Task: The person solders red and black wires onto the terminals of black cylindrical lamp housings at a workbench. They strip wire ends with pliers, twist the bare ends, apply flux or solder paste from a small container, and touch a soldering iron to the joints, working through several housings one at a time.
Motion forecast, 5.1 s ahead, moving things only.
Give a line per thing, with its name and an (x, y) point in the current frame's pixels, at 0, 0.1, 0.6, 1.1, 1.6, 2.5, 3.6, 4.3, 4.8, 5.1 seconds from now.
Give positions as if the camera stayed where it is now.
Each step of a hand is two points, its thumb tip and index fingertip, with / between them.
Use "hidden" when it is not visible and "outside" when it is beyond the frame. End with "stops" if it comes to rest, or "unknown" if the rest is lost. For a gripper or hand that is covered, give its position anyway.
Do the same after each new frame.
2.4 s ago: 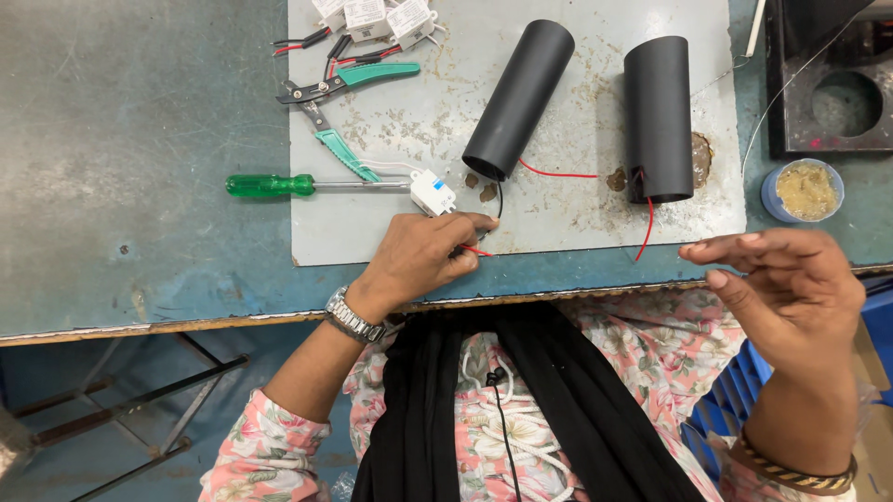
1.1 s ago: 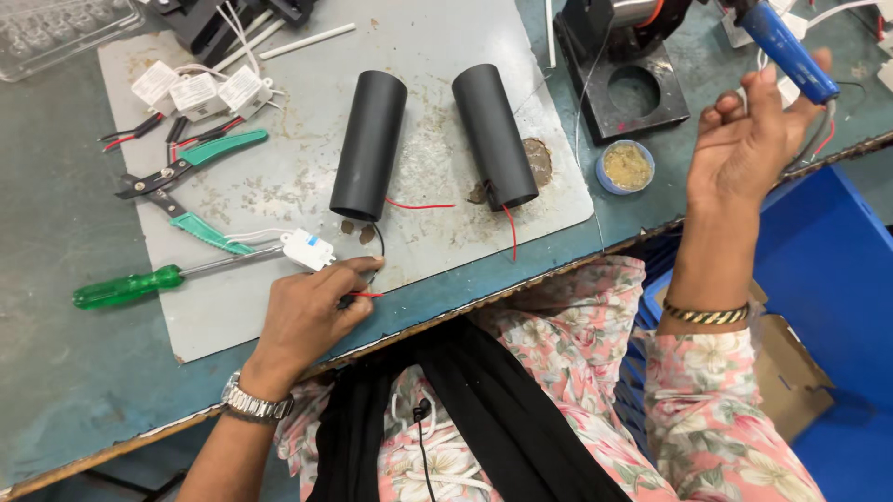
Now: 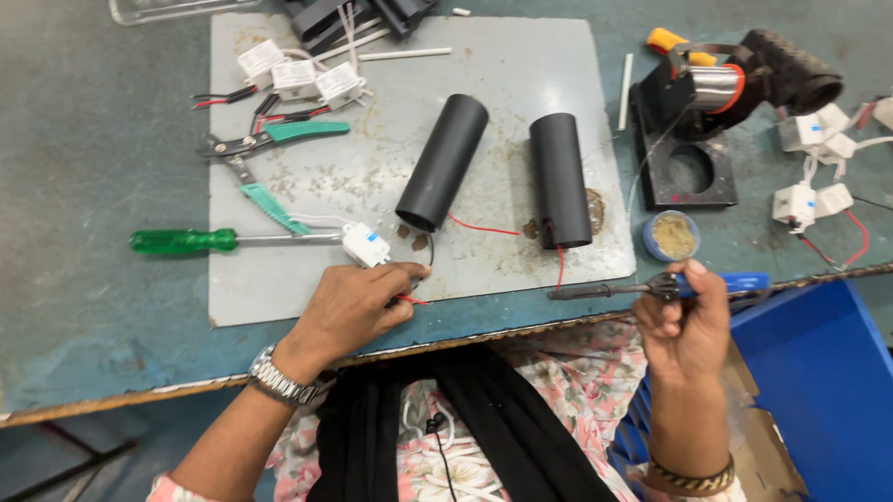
blue soldering iron: (673, 286) (672, 283) (703, 272) (646, 149) (722, 184) (715, 177) (756, 250) (666, 262) (571, 278) (567, 279)
white driver module with wires: (366, 245) (364, 246) (363, 247) (350, 246) (343, 248) (348, 252) (364, 242) (393, 223) stops
left hand: (409, 306)/(402, 292) (408, 306)/(394, 297) (409, 307)/(394, 298) (394, 303)/(384, 297) (389, 311)/(390, 290) (390, 309)/(380, 301) (406, 299)/(396, 291) (436, 288)/(439, 259) stops
right hand: (696, 269)/(679, 275) (698, 266)/(680, 274) (736, 253)/(721, 263) (686, 143)/(685, 153) (697, 173)/(702, 194) (697, 159)/(697, 172) (788, 231)/(766, 239) (680, 245)/(672, 247) (555, 263)/(561, 259) (548, 266)/(555, 262)

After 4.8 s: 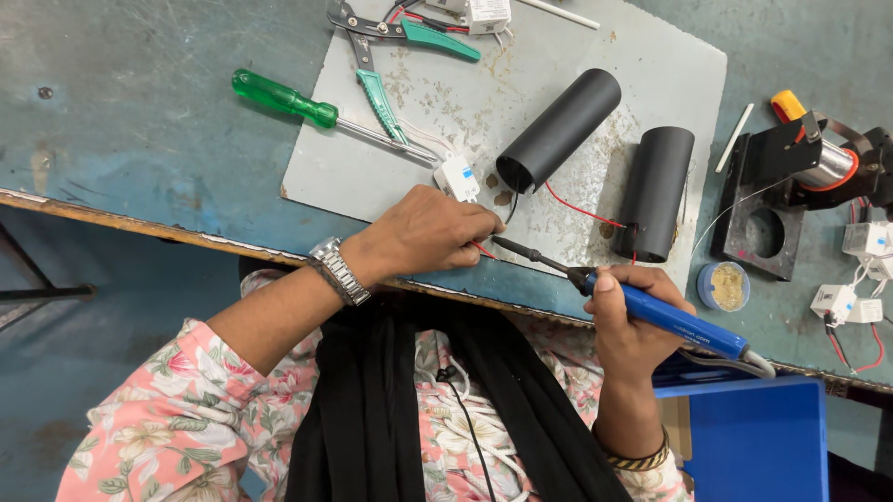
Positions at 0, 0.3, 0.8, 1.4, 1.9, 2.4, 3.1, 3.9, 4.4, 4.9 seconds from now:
blue soldering iron: (614, 293) (611, 292) (609, 295) (624, 300) (624, 304) (657, 329) (778, 332) (681, 318) (658, 287) (663, 289)
white driver module with wires: (456, 179) (456, 178) (456, 178) (456, 181) (454, 180) (450, 179) (424, 187) (456, 207) (453, 234) (454, 231)
small blue flux container: (723, 286) (723, 286) (723, 286) (723, 286) (723, 286) (723, 286) (723, 286) (596, 307) (558, 279) (559, 283)
left hand: (477, 256)/(491, 231) (477, 258)/(490, 230) (479, 257)/(491, 229) (478, 256)/(490, 230) (474, 254)/(486, 230) (468, 250)/(486, 226) (432, 265)/(440, 251) (470, 270)/(465, 265) (496, 291)/(488, 284) (499, 290)/(494, 281)
right hand: (606, 273)/(611, 272) (600, 273)/(605, 272) (591, 276)/(600, 276) (612, 281)/(618, 280) (609, 285)/(615, 284) (663, 323)/(679, 332) (686, 308)/(763, 318) (557, 330)/(656, 330) (529, 303)/(632, 293) (533, 309)/(641, 299)

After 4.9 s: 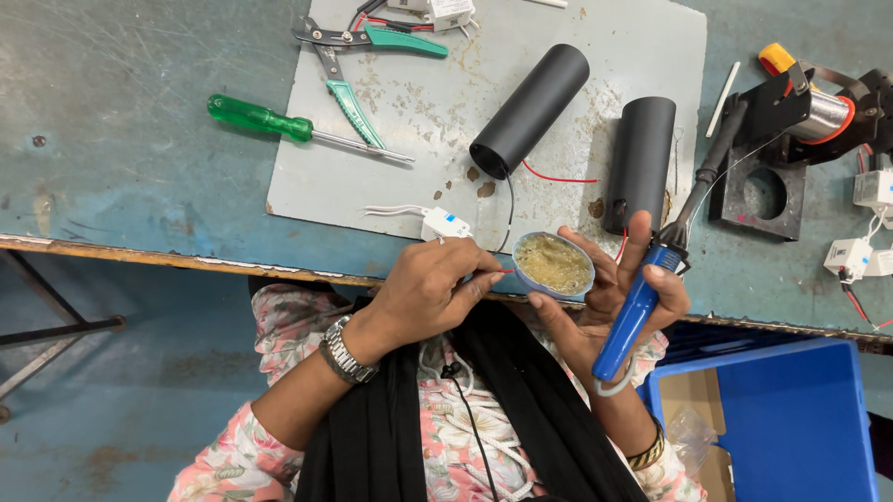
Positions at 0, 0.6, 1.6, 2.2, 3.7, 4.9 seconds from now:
blue soldering iron: (661, 259) (669, 260) (634, 278) (639, 279) (542, 50) (511, 170)
black cylindrical lamp housing: (529, 112) (529, 112) (529, 112) (529, 112) (492, 96) (521, 127)
white driver module with wires: (446, 226) (443, 222) (439, 222) (440, 223) (393, 159) (373, 167)
small blue flux container: (553, 265) (560, 264) (542, 275) (546, 280) (701, 252) (701, 252)
left hand: (497, 278)/(492, 271) (494, 269)/(487, 264) (488, 274)/(482, 267) (491, 273)/(484, 266) (383, 150)/(393, 156) (418, 225)/(417, 220)
right hand: (534, 294)/(639, 272) (538, 291)/(638, 279) (520, 301)/(595, 302) (525, 307)/(603, 306) (472, 114)/(520, 60) (483, 216)/(496, 178)

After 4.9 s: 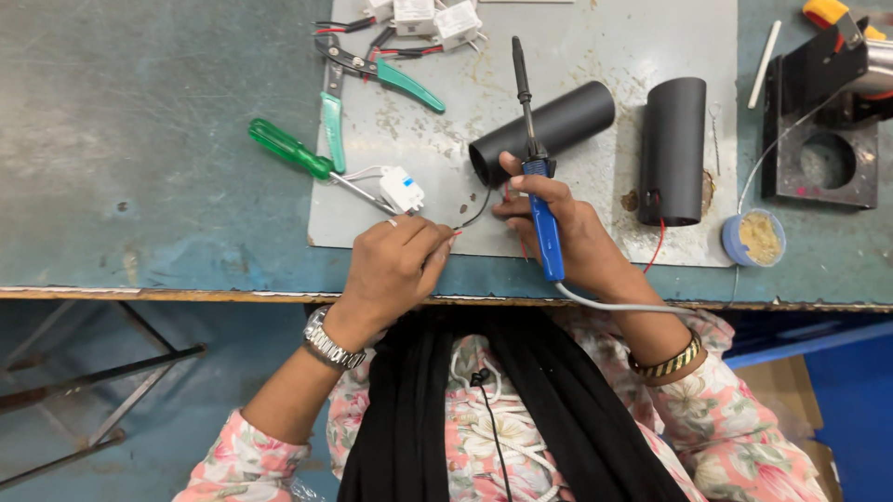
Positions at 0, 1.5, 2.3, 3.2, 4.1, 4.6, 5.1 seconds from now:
blue soldering iron: (537, 174) (566, 181) (566, 183) (697, 236) (783, 305) (692, 331) (642, 310)
white driver module with wires: (402, 190) (426, 212) (436, 215) (433, 223) (424, 229) stops
left hand: (451, 240)/(449, 235) (488, 262)/(482, 258) (494, 268)/(490, 258) (490, 269)/(484, 267) stops
right hand: (515, 222)/(522, 184) (524, 239)/(547, 188) (524, 238)/(546, 197) (610, 266)/(677, 247) (777, 356)/(813, 311) (673, 313)/(678, 312) (611, 293)/(612, 286)

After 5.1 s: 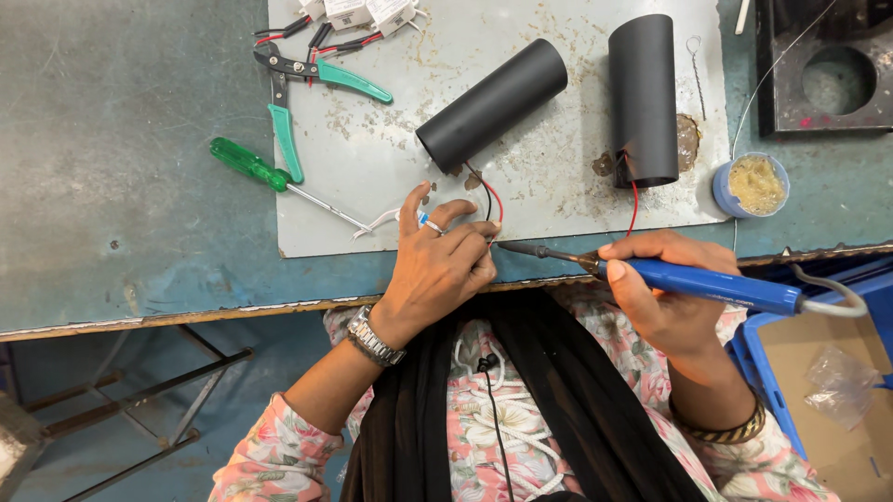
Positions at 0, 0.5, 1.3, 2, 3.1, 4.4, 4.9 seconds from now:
blue soldering iron: (649, 273) (636, 270) (632, 275) (653, 272) (710, 280) outside (815, 247)
black cylindrical lamp housing: (491, 106) (491, 106) (491, 106) (491, 106) (491, 106) hidden (40, 47)
white driver module with wires: (414, 218) (418, 218) (421, 221) (421, 221) (392, 231) hidden outside
left hand: (482, 248)/(474, 253) (486, 251)/(476, 254) (490, 253)/(480, 254) (489, 254)/(478, 258) (470, 232)/(472, 204) unknown
right hand: (613, 259)/(615, 252) (602, 252)/(602, 245) (593, 261)/(596, 251) (620, 256)/(621, 243) (689, 263)/(707, 246) (852, 263)/outside (772, 258)/(812, 238)

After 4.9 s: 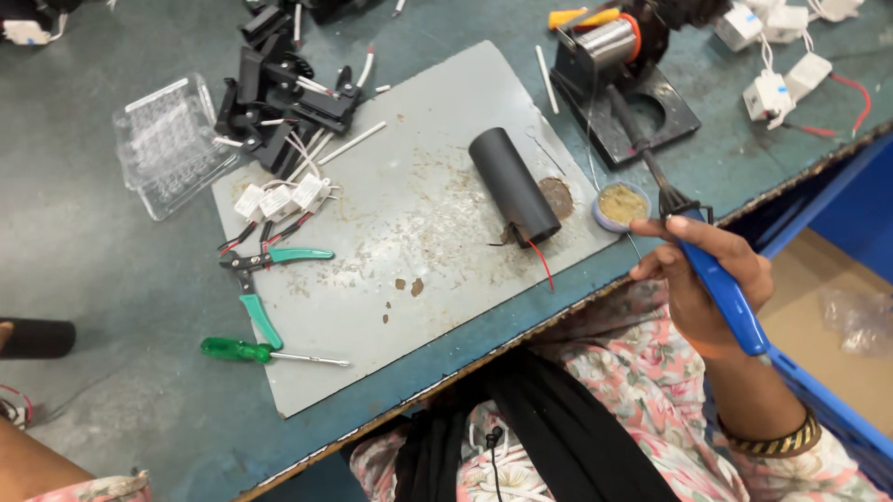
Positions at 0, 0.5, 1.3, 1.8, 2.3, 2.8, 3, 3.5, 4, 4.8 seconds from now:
blue soldering iron: (687, 226) (685, 230) (548, 249) (600, 232) (690, 192) (704, 176) (712, 168) (751, 165) (802, 70) hidden
black cylindrical lamp housing: (35, 339) (14, 339) outside outside outside outside outside outside hidden hidden
white driver module with wires: (310, 192) (310, 192) (310, 192) (310, 192) (364, 239) (412, 280) (401, 280) (407, 282) (354, 332) (357, 351)
right hand: (665, 248)/(679, 220) (635, 260)/(668, 240) (530, 278)/(531, 254) (577, 257)/(593, 233) (678, 224)/(696, 194) (690, 208)/(709, 177) (692, 200)/(713, 179) (750, 203)/(760, 166) (832, 60)/(812, 46) (345, 271)/(335, 254)

